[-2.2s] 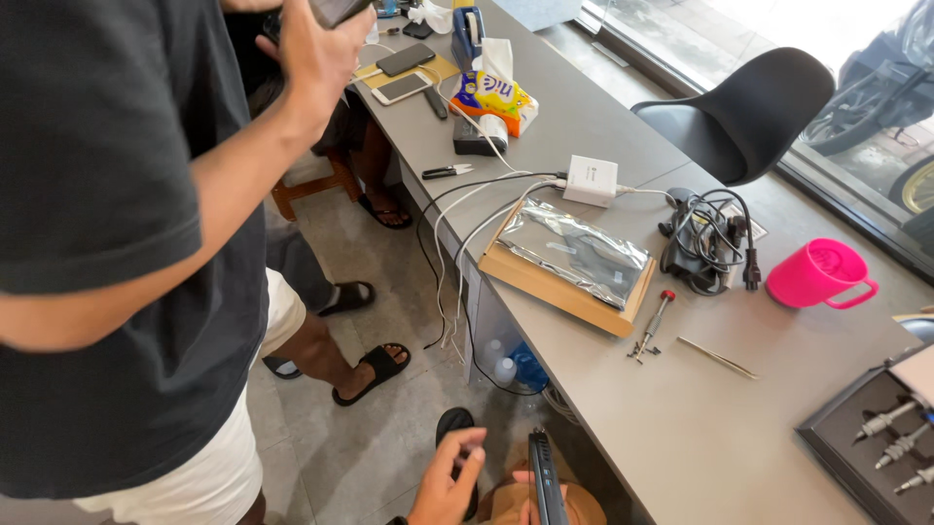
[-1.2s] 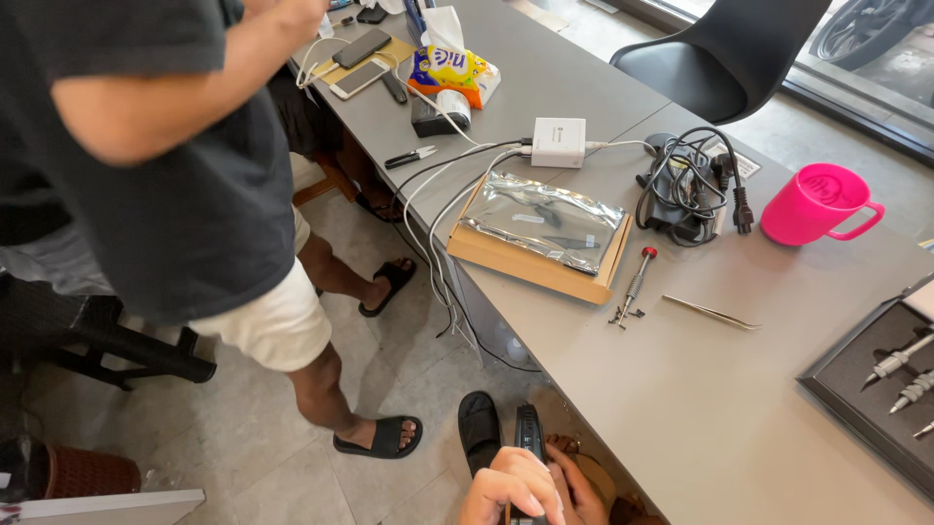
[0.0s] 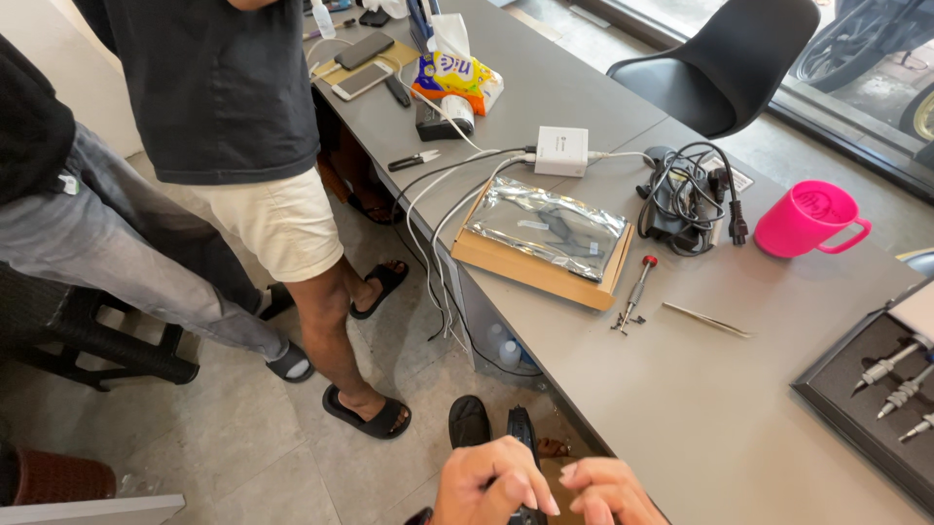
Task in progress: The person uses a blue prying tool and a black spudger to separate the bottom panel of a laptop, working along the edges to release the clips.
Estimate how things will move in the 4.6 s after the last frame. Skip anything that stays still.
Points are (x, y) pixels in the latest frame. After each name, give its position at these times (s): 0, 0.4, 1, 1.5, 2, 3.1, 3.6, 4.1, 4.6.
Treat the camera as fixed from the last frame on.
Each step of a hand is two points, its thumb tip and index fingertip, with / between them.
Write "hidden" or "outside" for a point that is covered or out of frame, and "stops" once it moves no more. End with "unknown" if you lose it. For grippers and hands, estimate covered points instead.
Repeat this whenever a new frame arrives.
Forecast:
black laptop: (522, 489) (525, 509) (527, 512) outside outside outside outside outside outside
left hand: (525, 478)/(535, 508) (543, 452)/(550, 442) (535, 456)/(537, 465) (545, 488)/(543, 498) (547, 469)/(542, 509) outside/(514, 521) outside/(498, 516) outside outside/(494, 474)
right hand: (598, 502)/(575, 520) (547, 448)/(546, 483) (556, 455)/(579, 483) (541, 492)/outside (545, 468)/(570, 517) (635, 424)/(606, 466) outside outside outside

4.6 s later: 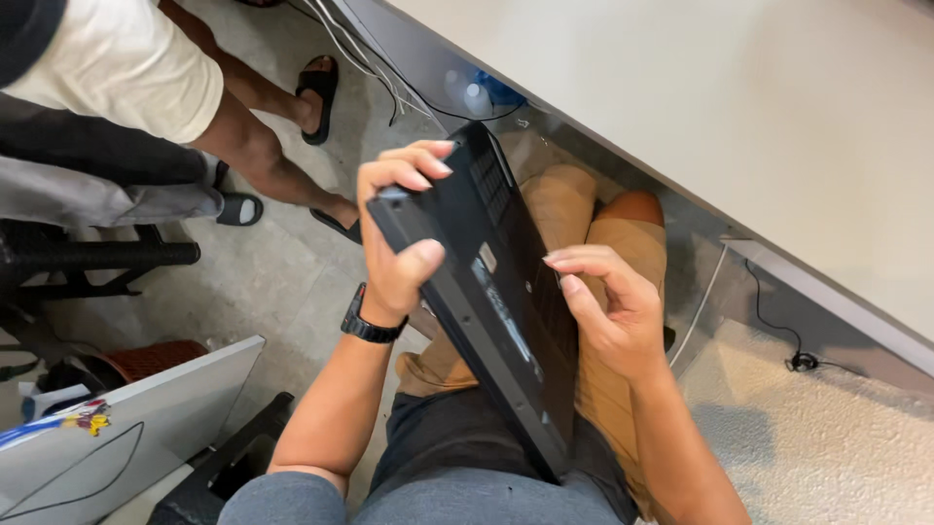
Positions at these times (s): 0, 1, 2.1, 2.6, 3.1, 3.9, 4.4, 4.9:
black laptop: (489, 299) (459, 281) (526, 358) (516, 310) (499, 337) (433, 379) (465, 393) (483, 409)
left hand: (448, 250)/(423, 197) (349, 180)/(361, 158) (457, 197)/(483, 187) (539, 139)/(548, 146) (587, 227)/(597, 193) (364, 340)/(407, 282) (432, 343)/(455, 278) (458, 365)/(480, 289)
right hand: (566, 285)/(558, 273) (557, 307)/(554, 284) (597, 432)/(618, 372) (561, 416)/(587, 362) (550, 375)/(548, 319) (398, 355)/(389, 285) (458, 338)/(456, 281) (487, 352)/(488, 294)

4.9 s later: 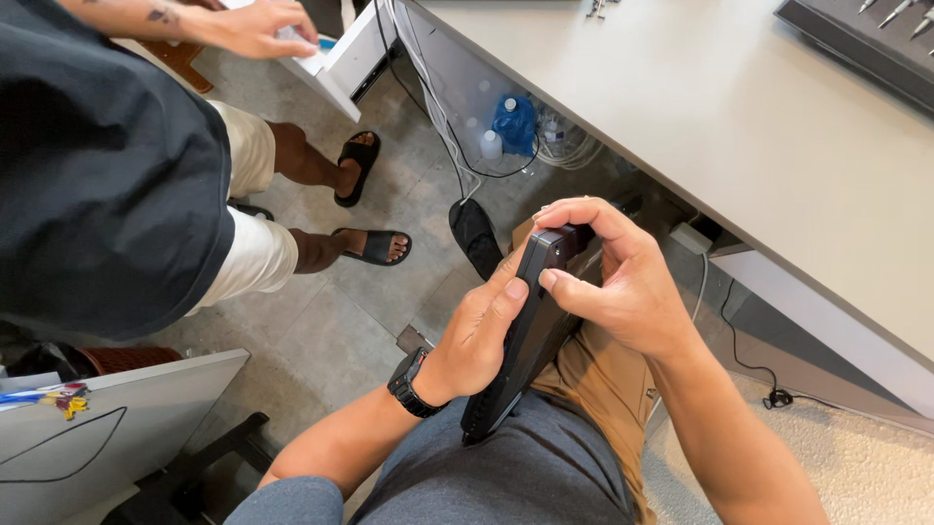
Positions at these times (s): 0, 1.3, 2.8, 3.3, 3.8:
black laptop: (534, 332) (559, 330) (586, 308) (573, 295) (560, 295)
left hand: (518, 289)/(539, 232) (552, 299)/(566, 236) (526, 280)/(518, 284) (526, 265)/(525, 273) (517, 269)/(515, 275)
right hand: (541, 284)/(547, 233) (561, 278)/(562, 239) (541, 290)/(558, 217) (537, 311)/(551, 206) (509, 351)/(568, 229)

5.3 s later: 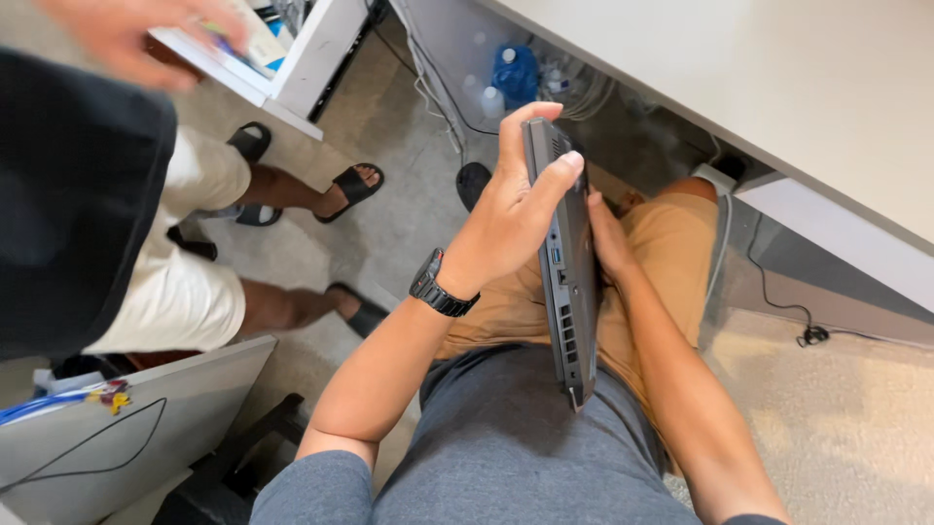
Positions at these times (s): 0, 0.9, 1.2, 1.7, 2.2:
black laptop: (569, 262) (530, 232) (546, 241) (565, 239) (565, 243)
left hand: (566, 165)/(555, 110) (440, 112)/(467, 90) (455, 123)/(485, 103) (487, 129)/(511, 111) (483, 133)/(505, 121)
right hand: (592, 191)/(580, 183) (629, 236)/(646, 202) (649, 252)/(675, 220) (657, 251)/(664, 223) (650, 250)/(658, 232)

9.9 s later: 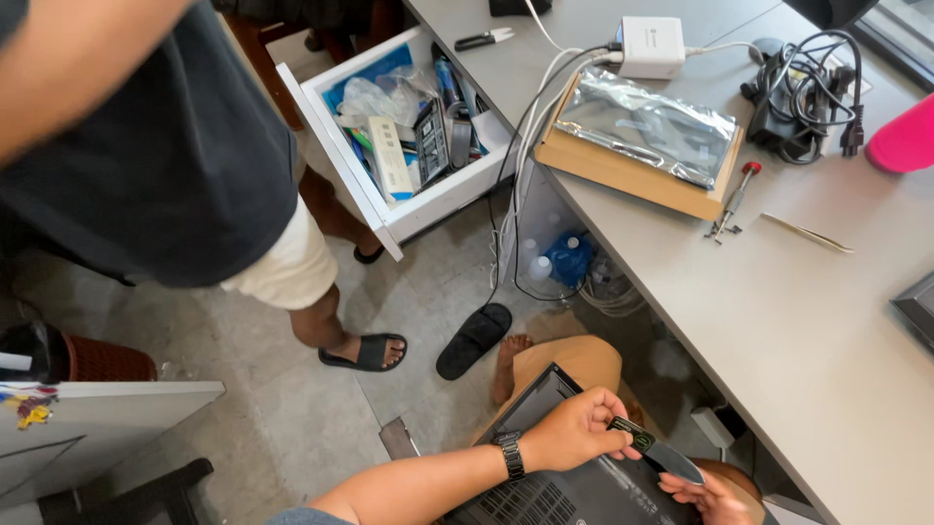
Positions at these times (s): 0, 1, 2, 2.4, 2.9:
black laptop: (562, 478) outside outside outside outside
flat prying tool with black handle: (652, 449) (706, 497) (697, 468) (762, 511) outside
left hand: (631, 446)/(622, 432) (546, 398)/(541, 386) (533, 400)/(545, 415) (539, 419)/(546, 433) (533, 416)/(539, 429)
right hand: (712, 504)/(683, 467) (687, 499)/(689, 488) (707, 500)/(698, 498) (744, 516)/(741, 508) outside

